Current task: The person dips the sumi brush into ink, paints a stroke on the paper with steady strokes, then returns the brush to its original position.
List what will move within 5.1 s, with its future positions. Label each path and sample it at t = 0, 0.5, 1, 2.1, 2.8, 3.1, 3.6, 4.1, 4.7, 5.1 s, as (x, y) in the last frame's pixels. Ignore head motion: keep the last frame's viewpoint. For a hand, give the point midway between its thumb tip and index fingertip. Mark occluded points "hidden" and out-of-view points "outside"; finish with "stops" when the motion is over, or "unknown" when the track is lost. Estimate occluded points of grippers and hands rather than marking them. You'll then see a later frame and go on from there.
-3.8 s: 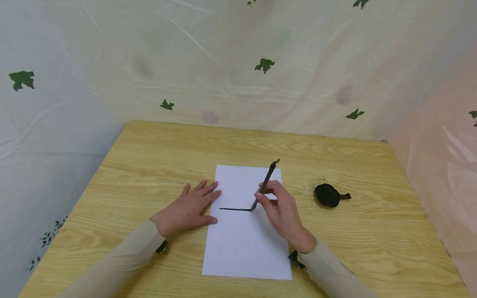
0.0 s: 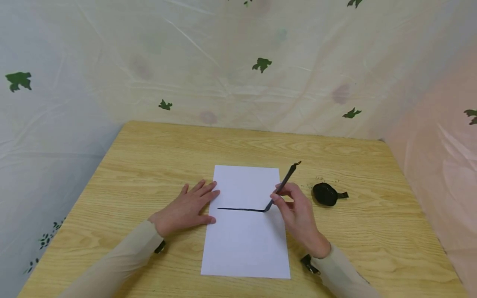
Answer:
black sumi brush: (281, 187) (285, 187) (287, 188) (294, 189) (297, 189) (299, 189) (302, 188) (312, 188) (340, 189) (363, 189)
right hand: (275, 193) (277, 194) (280, 194) (286, 194) (289, 195) (290, 194) (292, 194) (302, 191) (326, 193) (343, 191)

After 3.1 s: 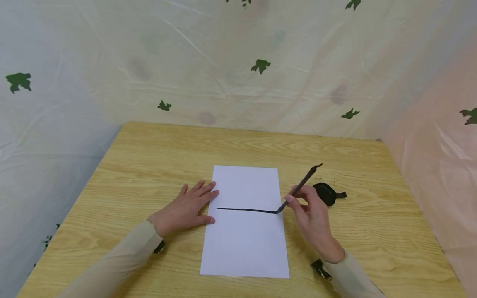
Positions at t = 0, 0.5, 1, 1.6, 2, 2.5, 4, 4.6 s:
black sumi brush: (298, 189) (301, 188) (311, 188) (338, 189) (361, 189) (382, 188) (340, 217) (334, 224)
right hand: (289, 195) (291, 194) (301, 191) (324, 193) (342, 191) (359, 188) (342, 214) (341, 222)

